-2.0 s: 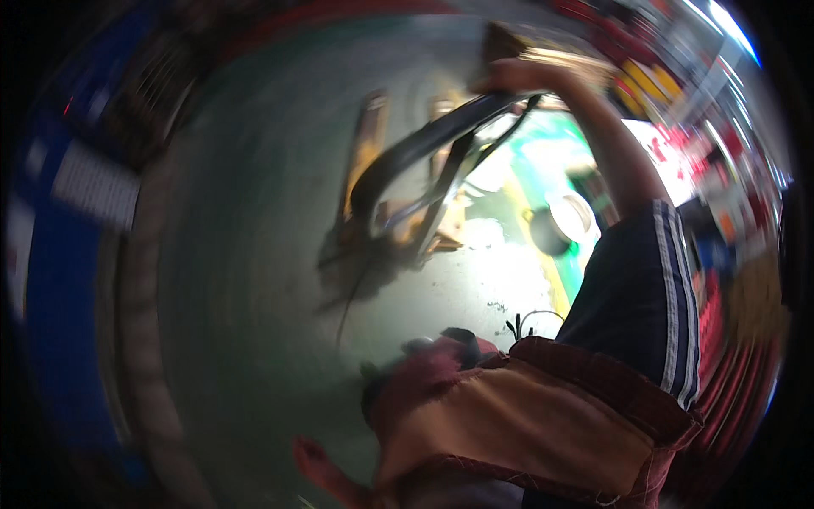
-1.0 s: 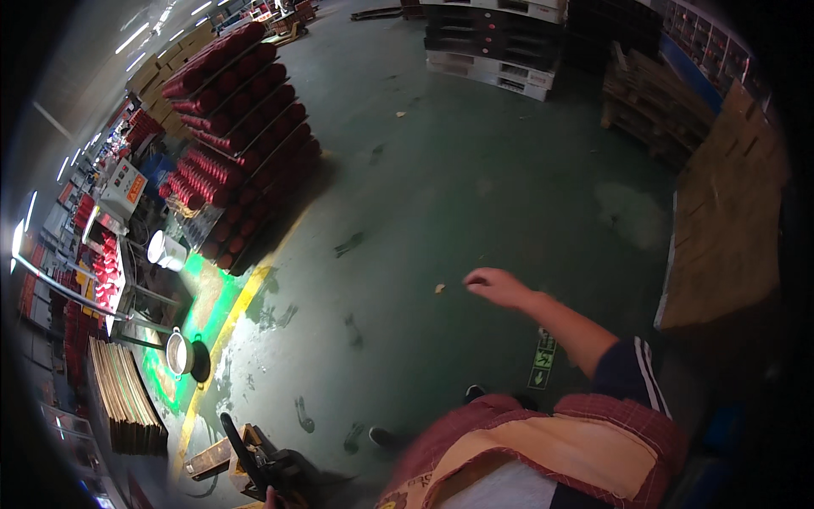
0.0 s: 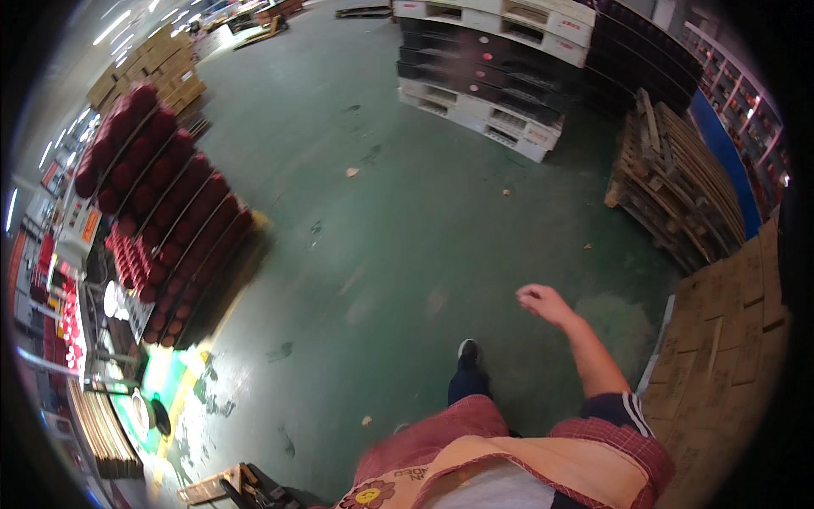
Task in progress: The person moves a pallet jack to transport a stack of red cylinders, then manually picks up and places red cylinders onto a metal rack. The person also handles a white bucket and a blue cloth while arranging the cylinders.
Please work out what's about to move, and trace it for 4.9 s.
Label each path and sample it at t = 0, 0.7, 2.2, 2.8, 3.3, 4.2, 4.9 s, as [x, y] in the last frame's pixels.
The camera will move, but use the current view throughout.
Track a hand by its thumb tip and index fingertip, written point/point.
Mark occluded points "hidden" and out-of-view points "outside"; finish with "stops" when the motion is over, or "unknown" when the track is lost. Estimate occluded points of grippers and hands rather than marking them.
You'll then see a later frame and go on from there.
yellow pallet jack with black handle: [244, 490] [279, 361] [172, 90] [263, 20] [288, 3] outside outside
left hand: [258, 464]/[266, 470] [313, 351]/[328, 354] [227, 42]/[237, 43] [291, 21]/[302, 22] [300, 10]/[310, 11] outside outside
right hand: [522, 298]/[518, 297] [462, 118]/[459, 122] [204, 81]/[205, 85] [262, 31]/[262, 34] [292, 13]/[292, 16] outside outside

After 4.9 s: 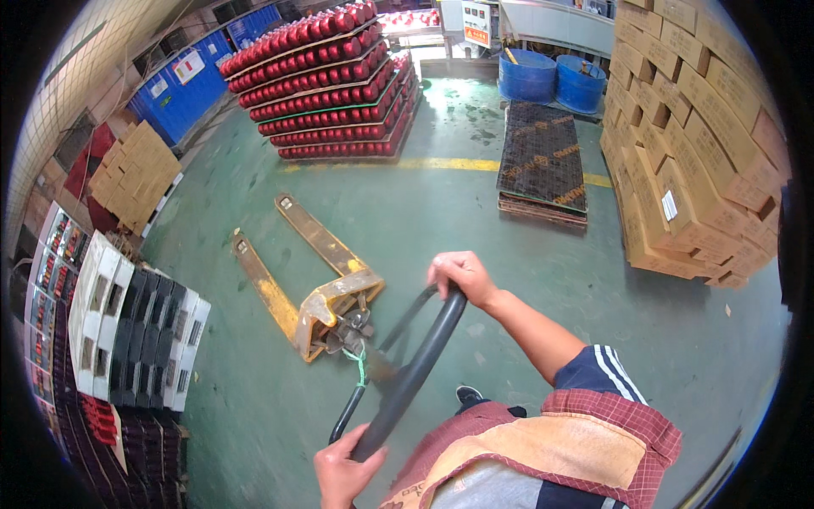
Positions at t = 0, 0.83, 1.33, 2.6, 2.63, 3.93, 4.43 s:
yellow pallet jack with black handle: [337, 312] [310, 500] [306, 451] [162, 399] [163, 395] [152, 264] [163, 240]
left hand: [384, 446]/[365, 425] outside/[211, 489] outside [112, 437]/[110, 437] [108, 429]/[107, 430] [154, 195]/[157, 192] [149, 226]/[149, 224]
right hand: [438, 261]/[432, 282] [401, 439]/[408, 445] [299, 360]/[304, 345] [112, 371]/[108, 360] [110, 369]/[108, 357] [118, 269]/[123, 258] [188, 205]/[186, 198]

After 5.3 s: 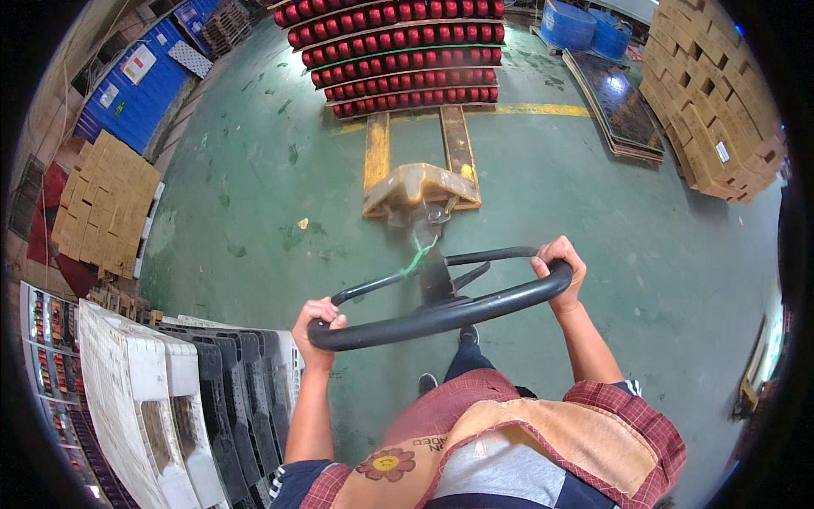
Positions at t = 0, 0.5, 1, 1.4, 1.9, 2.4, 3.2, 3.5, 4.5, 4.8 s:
yellow pallet jack with black handle: [422, 197] [417, 174] [389, 148] [359, 133] [350, 141] [361, 149] [420, 175] [416, 180] [410, 190] [417, 182]
left hand: [340, 312]/[328, 320] [284, 217]/[279, 221] [294, 93]/[292, 94] [301, 100]/[295, 98] [297, 99]/[293, 96] [301, 110]/[295, 112] [369, 393]/[363, 386] [397, 411]/[388, 399] [371, 361]/[360, 347] [385, 389]/[374, 377]
right hand: [533, 256]/[546, 262] [505, 163]/[516, 167] [470, 50]/[477, 47] [485, 50]/[488, 49] [479, 61]/[483, 60] [488, 74]/[486, 71] [480, 371]/[475, 368] [453, 414]/[454, 396] [463, 357]/[469, 343] [460, 389]/[464, 376]

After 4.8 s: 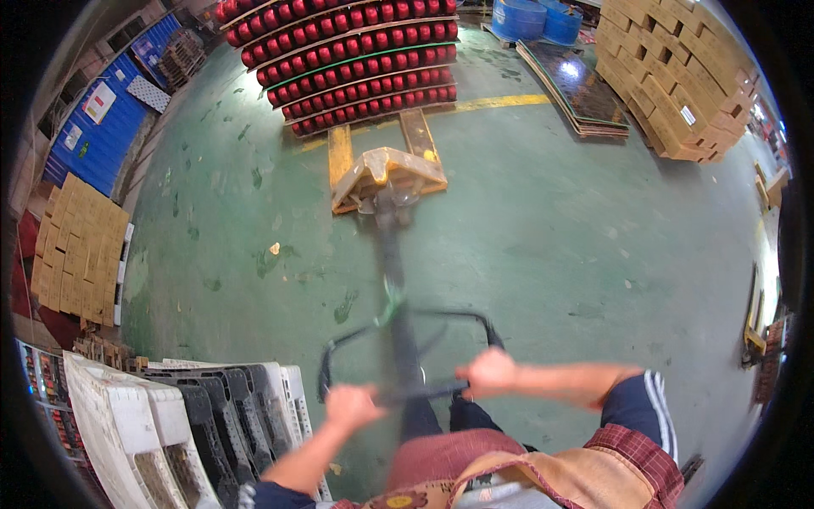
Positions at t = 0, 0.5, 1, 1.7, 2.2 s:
left hand: [386, 407]/[372, 396] [395, 411]/[380, 398] [392, 405]/[380, 392] [371, 377]/[355, 366] [402, 420]/[393, 409]
right hand: [468, 392]/[470, 377] [467, 393]/[471, 376] [469, 389]/[472, 377] [466, 352]/[475, 339] [474, 403]/[476, 393]

